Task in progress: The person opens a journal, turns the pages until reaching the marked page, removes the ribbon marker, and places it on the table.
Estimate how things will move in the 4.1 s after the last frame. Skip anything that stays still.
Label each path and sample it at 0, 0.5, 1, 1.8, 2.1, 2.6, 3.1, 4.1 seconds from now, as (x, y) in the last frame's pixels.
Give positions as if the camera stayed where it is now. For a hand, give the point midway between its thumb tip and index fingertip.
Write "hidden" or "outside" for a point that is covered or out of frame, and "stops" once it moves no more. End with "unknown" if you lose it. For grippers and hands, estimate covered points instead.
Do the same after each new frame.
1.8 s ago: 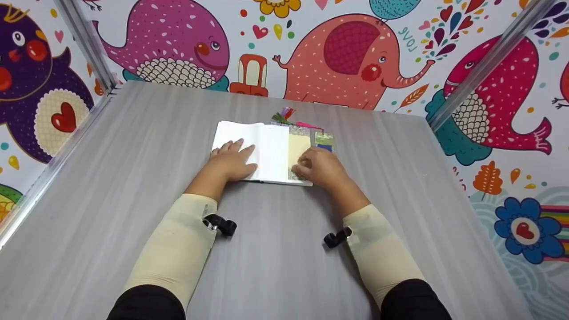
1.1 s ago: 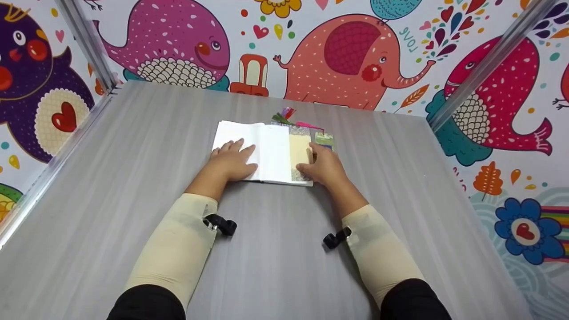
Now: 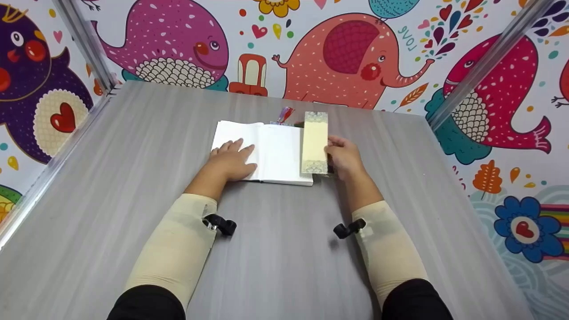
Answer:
cream bookmark with green tassel: (315, 142) (340, 144) (351, 150) (348, 157) stops
right hand: (325, 146) (351, 147) (361, 152) (358, 158) (357, 156) (342, 141) (313, 148) (292, 171)

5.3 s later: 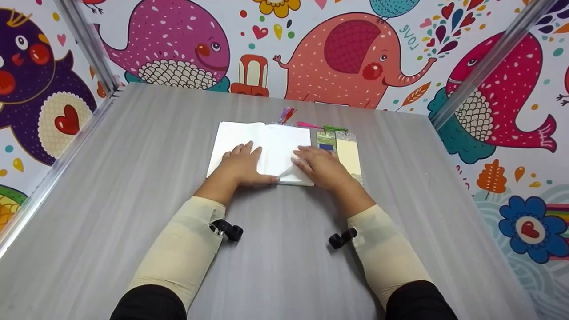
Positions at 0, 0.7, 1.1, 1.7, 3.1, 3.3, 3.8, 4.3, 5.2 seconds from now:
left hand: (269, 166) (269, 165) (268, 161) (266, 148) (264, 144) (264, 147) (261, 156) stops
right hand: (293, 161) (293, 158) (298, 151) (295, 163) unknown

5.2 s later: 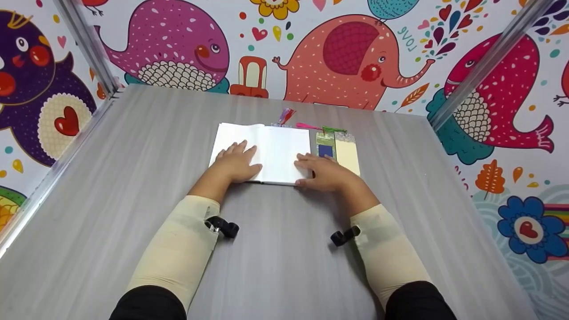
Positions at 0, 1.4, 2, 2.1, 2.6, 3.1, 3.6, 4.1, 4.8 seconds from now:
right hand: (294, 176) (292, 159) (293, 154) (294, 152) (294, 161) (292, 172) unknown

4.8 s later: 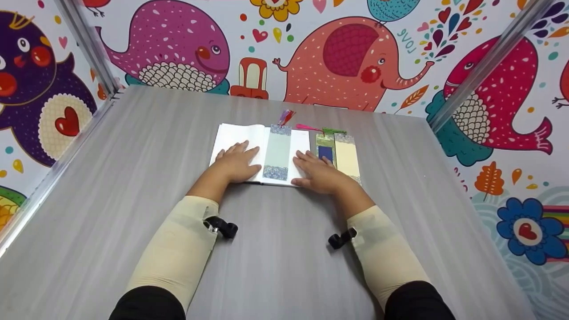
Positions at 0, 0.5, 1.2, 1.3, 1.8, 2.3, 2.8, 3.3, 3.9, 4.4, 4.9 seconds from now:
pale blue bookmark with red tassel: (277, 152) (278, 152) (278, 152) (279, 151) (278, 151) (286, 154) (299, 156) (301, 156) (306, 155) (338, 148) (366, 152)
right hand: (291, 174) (274, 171) (272, 173) (272, 170) (265, 158) (275, 162) (287, 164) (299, 154) (316, 150) (348, 146) (376, 153)

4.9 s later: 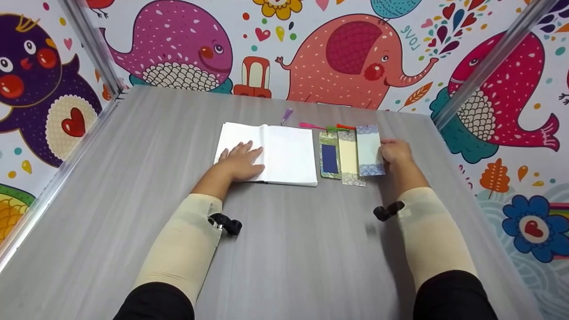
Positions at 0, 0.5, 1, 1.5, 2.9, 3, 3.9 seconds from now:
right hand: (380, 151) (384, 158) (381, 155) (340, 144) (293, 166) (293, 168) (295, 173)

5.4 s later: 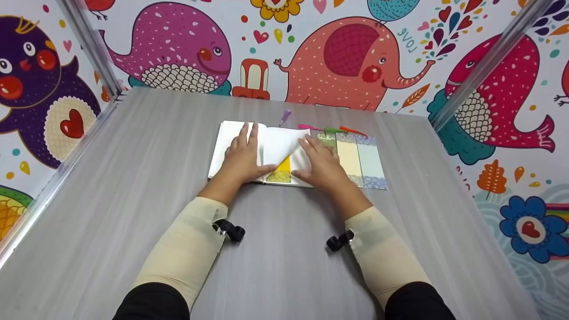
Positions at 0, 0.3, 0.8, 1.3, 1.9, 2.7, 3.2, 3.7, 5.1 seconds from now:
yellow bookmark with purple tassel: (282, 169) (282, 169) (282, 169) (282, 169) (282, 169) (282, 169) (282, 169) (274, 155) (299, 157)
left hand: (266, 149) (269, 148) (265, 146) (262, 147) (260, 150) (259, 160) stops

